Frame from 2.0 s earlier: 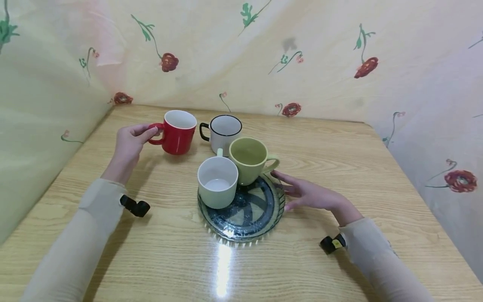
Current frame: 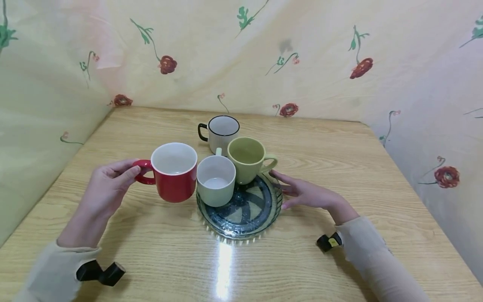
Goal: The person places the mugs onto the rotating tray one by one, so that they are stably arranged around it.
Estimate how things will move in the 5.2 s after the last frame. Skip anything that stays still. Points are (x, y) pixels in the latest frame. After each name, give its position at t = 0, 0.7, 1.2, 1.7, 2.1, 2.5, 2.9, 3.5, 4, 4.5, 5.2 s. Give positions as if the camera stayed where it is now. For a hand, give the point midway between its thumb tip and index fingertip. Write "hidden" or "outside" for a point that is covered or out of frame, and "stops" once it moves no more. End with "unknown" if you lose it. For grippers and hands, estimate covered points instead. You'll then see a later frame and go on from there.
red mug with white interior: (174, 172) (177, 173) (179, 167) (180, 168) (190, 183) (203, 191) (203, 184) (204, 170) (205, 166) (209, 167) (217, 179)
pale mint-white mug: (216, 180) (217, 178) (219, 174) (219, 173) (223, 171) (223, 171) (228, 168) (235, 165) (238, 164) stops
olive-yellow mug: (246, 159) (249, 160) (253, 160) (255, 162) (255, 162) (255, 162) (262, 167) (269, 175) (271, 179) stops
left hand: (151, 164) (154, 164) (157, 158) (159, 160) (167, 173) (180, 177) (181, 172) (185, 160) (187, 156) (191, 157) (200, 166)

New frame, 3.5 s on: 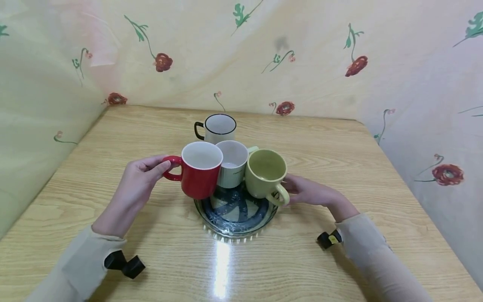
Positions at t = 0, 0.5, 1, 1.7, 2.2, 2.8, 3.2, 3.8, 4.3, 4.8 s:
red mug with white interior: (201, 169) (202, 165) (205, 166) (214, 179) (217, 185) stops
left hand: (181, 159) (183, 155) (187, 156) (196, 166) (203, 171) (202, 171) (202, 169) (201, 164) (193, 167) (195, 171)

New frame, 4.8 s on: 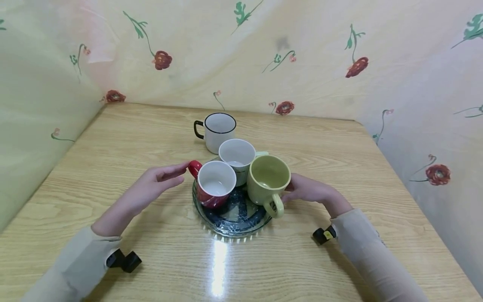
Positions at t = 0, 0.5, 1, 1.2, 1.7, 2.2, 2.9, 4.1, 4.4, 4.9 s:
left hand: (195, 171) (199, 167) (204, 164) (207, 165) (212, 164) (214, 164) (201, 138) (206, 125) (207, 124) (206, 129)

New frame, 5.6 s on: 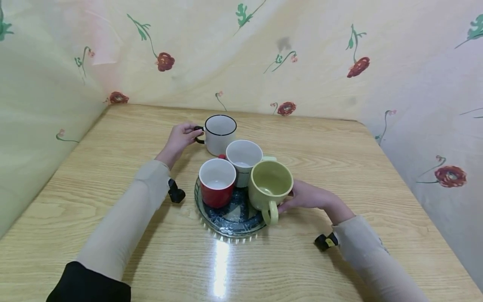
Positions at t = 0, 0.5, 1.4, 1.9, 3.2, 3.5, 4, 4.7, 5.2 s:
white mug with black rim and handle: (220, 134) (219, 134) (208, 138) (197, 139) (175, 151) (170, 158) (170, 171) (181, 193) (190, 196)
left hand: (209, 129) (208, 128) (197, 128) (184, 129) (155, 145) (149, 152) (145, 165) (154, 182) (166, 184)

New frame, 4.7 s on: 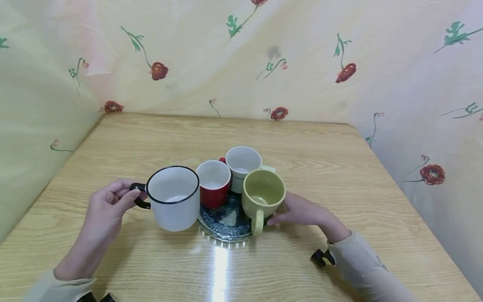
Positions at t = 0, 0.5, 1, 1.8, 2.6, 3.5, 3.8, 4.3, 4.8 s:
red mug with white interior: (214, 184) (214, 184) (214, 184) (219, 178) (225, 172) (230, 165) stops
white mug with black rim and handle: (174, 198) (183, 201) (184, 199) (186, 192) (192, 181) (200, 174) stops
pale mint-white mug: (243, 167) (243, 167) (245, 168) (251, 169) (259, 177) (262, 188) stops
olive-yellow mug: (263, 195) (263, 195) (264, 196) (259, 202) (246, 208) (230, 208) stops
left hand: (149, 188) (160, 190) (161, 188) (165, 181) (172, 171) (182, 167) (182, 169) stops
right hand: (272, 206) (272, 205) (274, 203) (276, 199) stops

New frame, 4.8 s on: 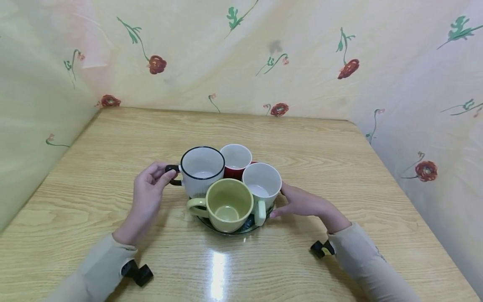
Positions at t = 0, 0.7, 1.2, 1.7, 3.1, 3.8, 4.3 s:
white mug with black rim and handle: (202, 172) (203, 173) (202, 177) (203, 183) (209, 185) stops
pale mint-white mug: (263, 185) (263, 184) (262, 179) (261, 175) stops
olive-yellow mug: (229, 205) (232, 205) (238, 206) (244, 205) (250, 205) stops
left hand: (182, 169) (186, 159) (188, 160) (189, 163) (198, 166) (203, 167) (204, 155)

